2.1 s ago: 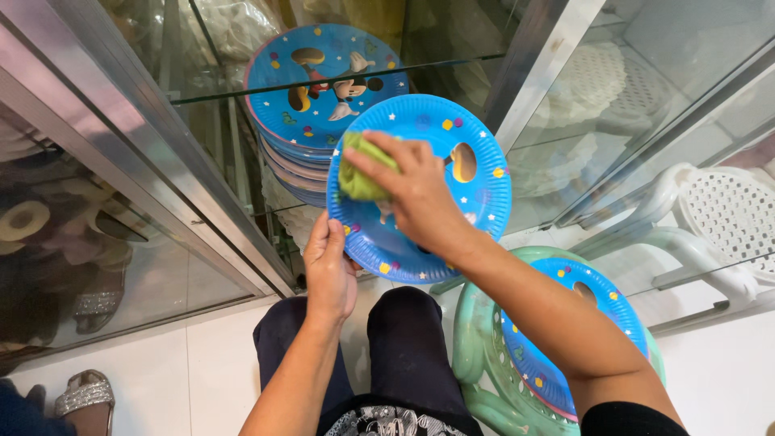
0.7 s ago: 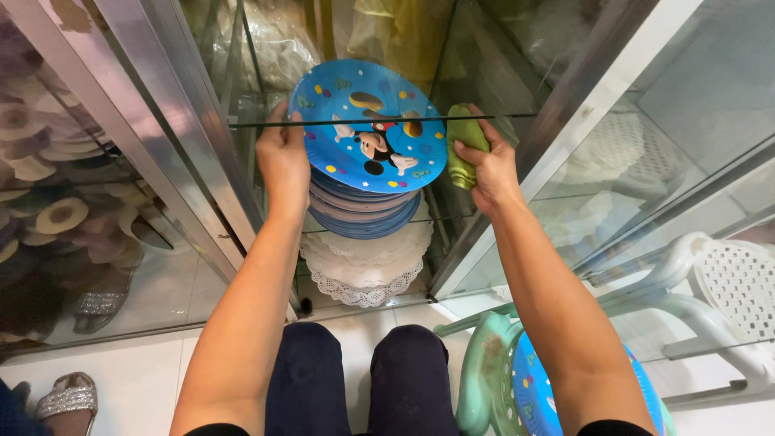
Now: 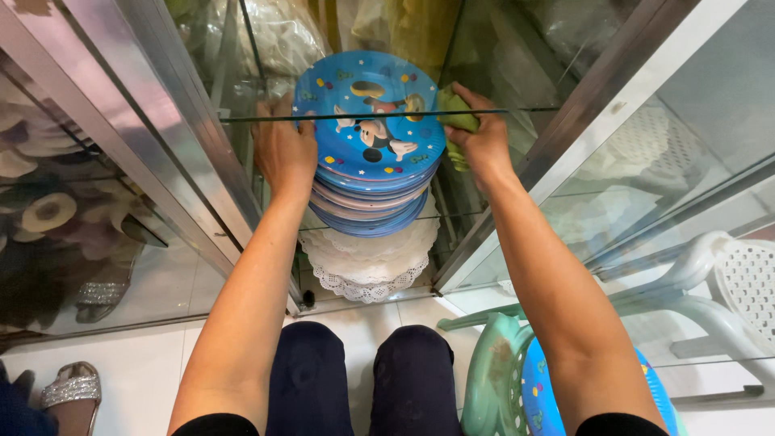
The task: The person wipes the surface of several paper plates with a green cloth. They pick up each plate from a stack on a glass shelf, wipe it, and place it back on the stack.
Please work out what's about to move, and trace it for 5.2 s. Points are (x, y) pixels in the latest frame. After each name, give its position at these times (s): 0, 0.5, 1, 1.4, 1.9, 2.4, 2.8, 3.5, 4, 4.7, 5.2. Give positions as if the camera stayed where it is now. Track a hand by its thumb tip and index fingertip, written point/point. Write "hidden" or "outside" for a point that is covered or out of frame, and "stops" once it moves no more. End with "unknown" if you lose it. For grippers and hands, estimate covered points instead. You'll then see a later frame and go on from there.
green cloth: (457, 119) (450, 127) (470, 142) (535, 238) (617, 378) (601, 396) (601, 396) (602, 396) (595, 384) (638, 270) (469, 269)
blue Mickey Mouse paper plate: (589, 397) (589, 397) (589, 397) (589, 397) (589, 397) (589, 397) (599, 395) (610, 397) (603, 386) (555, 267) (500, 242)
left hand: (306, 115)/(290, 94) (310, 127)/(286, 100) (306, 123)/(291, 100) (405, 204)/(399, 177) (528, 359)/(535, 339) (534, 373)/(533, 344) (541, 372)/(541, 345) (564, 382)/(568, 350) (555, 380)/(564, 351) (492, 298)/(493, 270) (431, 283)/(427, 260)
right hand: (445, 132)/(456, 85) (442, 139)/(445, 98) (458, 139)/(475, 101) (525, 242)/(537, 197) (602, 387)/(622, 345) (587, 404)/(609, 364) (586, 403)/(608, 364) (589, 402)/(613, 364) (581, 399)/(601, 358) (644, 301)/(633, 250) (486, 280)/(454, 256)

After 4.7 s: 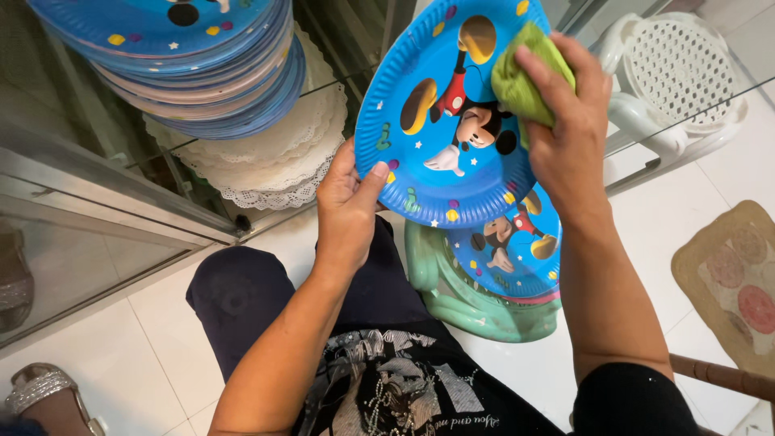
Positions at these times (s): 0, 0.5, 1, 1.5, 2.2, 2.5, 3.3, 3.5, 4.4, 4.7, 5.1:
green cloth: (530, 78) (336, 138) (365, 121) (309, 27) (336, 138) (351, 32) (298, 168) (328, 133) (206, 97) (227, 41) (239, 91)
blue Mickey Mouse paper plate: (453, 107) (389, 95) (324, 87) (358, 98) (299, 85) (317, 94) (282, 75) (275, 77) (349, 96) (343, 96) (318, 77)
left hand: (382, 164)/(378, 131) (315, 170)/(302, 144) (257, 177)/(241, 158) (282, 180)/(269, 160) (237, 173)/(224, 163) (253, 179)/(239, 162) (221, 167)/(205, 155) (212, 169)/(199, 160) (276, 172)/(260, 149) (270, 176)/(257, 156) (249, 165)/(234, 147)
right hand: (541, 114)/(520, 53) (365, 146)/(305, 127) (404, 131)/(335, 118) (355, 60)/(270, 6) (384, 140)/(307, 143) (395, 56)/(328, 21) (346, 160)/(266, 168) (375, 135)/(295, 132) (267, 110)/(161, 84) (286, 58)/(175, 17) (283, 106)/(187, 72)

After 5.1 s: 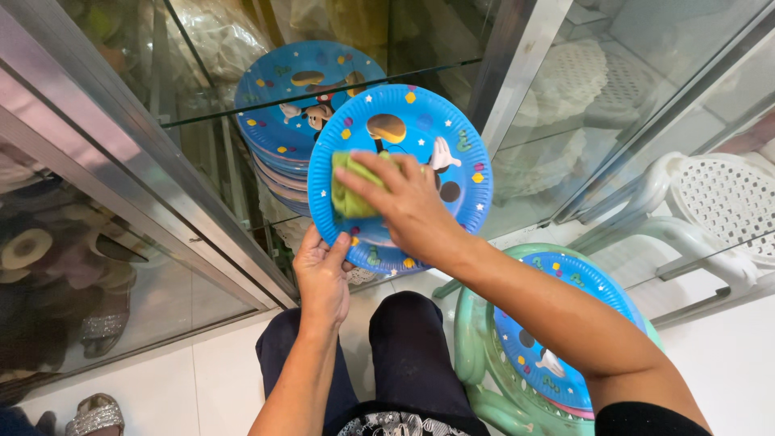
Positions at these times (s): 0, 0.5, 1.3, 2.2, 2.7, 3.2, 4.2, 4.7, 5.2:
green cloth: (360, 184) (409, 185) (370, 219) (415, 151) (387, 231) (456, 148) (377, 238) (447, 146) (374, 230)
blue Mickey Mouse paper plate: (401, 179) (371, 171) (396, 182) (402, 186) (388, 183) (397, 184) (386, 183) (399, 187) (389, 184)
left hand: (343, 235)/(336, 221) (319, 231)/(313, 223) (341, 233)/(335, 218) (348, 237)/(341, 220) (333, 234)/(325, 216) (340, 236)/(333, 218) (331, 236)/(322, 219) (340, 239)/(332, 219) (325, 230)/(325, 214)
right hand: (383, 196)/(334, 171) (439, 194)/(389, 174) (403, 227)/(350, 215) (439, 175)/(403, 134) (418, 234)/(366, 228) (482, 176)/(444, 133) (408, 239)/(354, 236) (472, 168)/(435, 130) (404, 236)/(352, 229)

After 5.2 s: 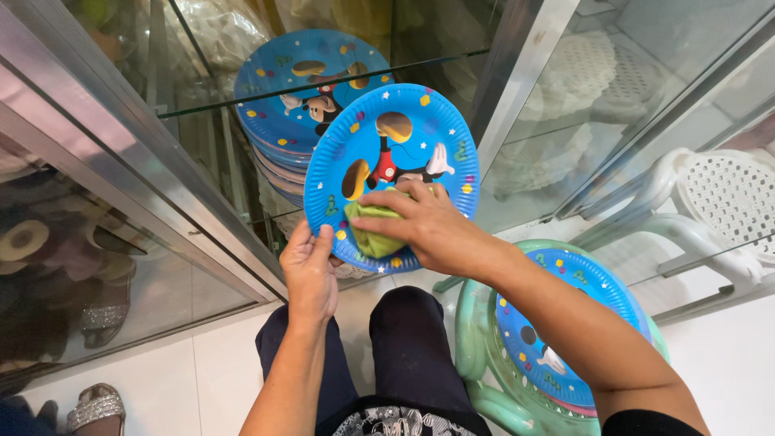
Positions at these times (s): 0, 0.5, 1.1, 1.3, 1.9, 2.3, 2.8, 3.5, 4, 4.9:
green cloth: (377, 225) (453, 156) (383, 174) (362, 210) (418, 142) (424, 113) (406, 92) (398, 98) (393, 100) (448, 152)
blue Mickey Mouse paper plate: (392, 178) (390, 186) (416, 202) (402, 197) (327, 155) (310, 96) (298, 83) (301, 88) (305, 94) (337, 166)
left hand: (327, 225)/(326, 208) (323, 230)/(324, 215) (343, 236)/(346, 219) (329, 228)/(333, 211) (259, 190)/(252, 172) (250, 114)/(228, 98) (243, 85)/(222, 66) (253, 110)/(223, 87) (257, 119)/(237, 95) (246, 116)/(244, 109)
right hand: (407, 231)/(354, 224) (477, 183)/(441, 141) (412, 197)/(368, 158) (395, 223)/(339, 198) (426, 167)/(400, 124) (407, 116)/(416, 71) (390, 93)/(404, 50) (390, 107)/(394, 67) (395, 114)/(386, 80) (436, 153)/(443, 116)

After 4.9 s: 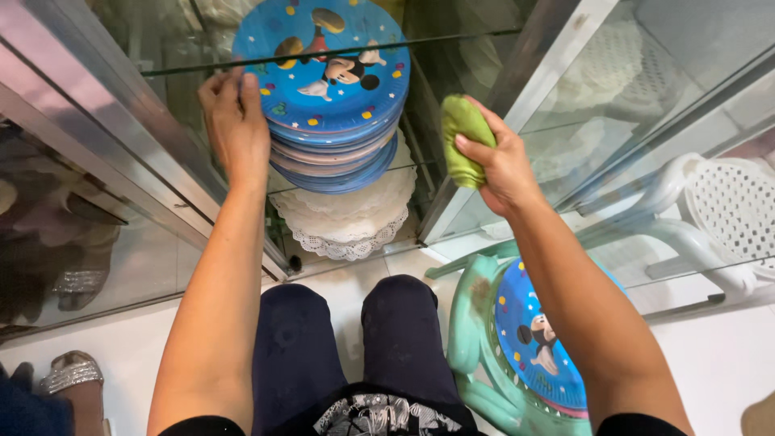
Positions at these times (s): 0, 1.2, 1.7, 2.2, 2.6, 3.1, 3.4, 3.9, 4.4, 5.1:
green cloth: (466, 140) (578, 320) (566, 323) (567, 324) (565, 316) (492, 286) (484, 256) (455, 175) (384, 249) (443, 126)
blue Mickey Mouse paper plate: (563, 332) (563, 332) (569, 323) (590, 325) (564, 312) (512, 256) (469, 218) (451, 214) (403, 185) (417, 194)
left hand: (247, 80)/(244, 72) (500, 310)/(496, 283) (513, 315)/(509, 285) (549, 334)/(555, 296) (535, 310)/(529, 280) (455, 260)/(462, 244) (398, 239)/(409, 223) (366, 234)/(383, 221) (307, 216)/(324, 206) (327, 209)/(342, 200)
right hand: (455, 140)/(465, 99) (565, 331)/(585, 294) (556, 333)/(573, 295) (553, 333)/(572, 296) (554, 329)/(574, 290) (489, 306)/(478, 274) (493, 273)/(467, 247) (456, 190)/(446, 152) (408, 257)/(360, 252) (444, 148)/(435, 100)

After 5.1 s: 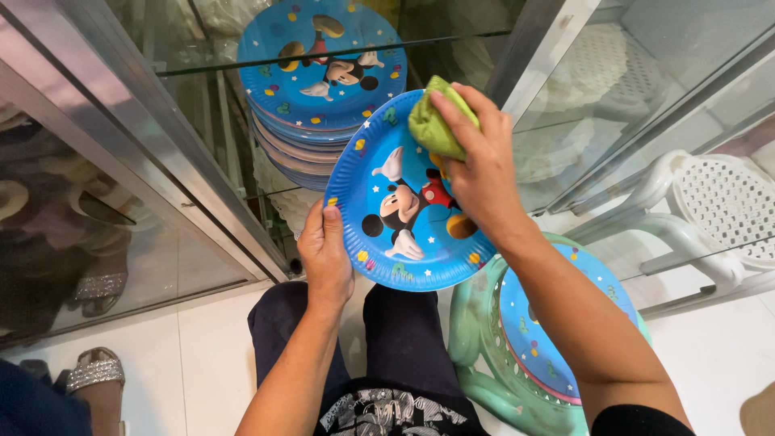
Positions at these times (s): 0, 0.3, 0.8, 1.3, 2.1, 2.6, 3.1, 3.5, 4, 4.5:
green cloth: (440, 121) (373, 150) (384, 217) (404, 153) (422, 171) (396, 107) (332, 201) (393, 184) (383, 134) (351, 228)
blue Mickey Mouse paper plate: (415, 190) (414, 185) (358, 151) (379, 161) (364, 159) (402, 176) (373, 163) (355, 160) (388, 172) (355, 154)
left hand: (330, 203)/(344, 195) (323, 201)/(338, 192) (265, 191)/(288, 182) (287, 192)/(305, 185) (272, 195)/(293, 189) (308, 203)/(325, 191) (273, 196)/(299, 183) (261, 196)/(284, 186) (288, 200)/(309, 190) (258, 191)/(282, 181)
right hand: (441, 143)/(432, 96) (395, 170)/(357, 130) (414, 222)/(363, 211) (428, 176)/(388, 137) (454, 183)/(402, 161) (424, 133)/(390, 80) (362, 214)/(310, 191) (431, 199)/(373, 175) (402, 166)/(371, 114) (384, 230)/(328, 226)

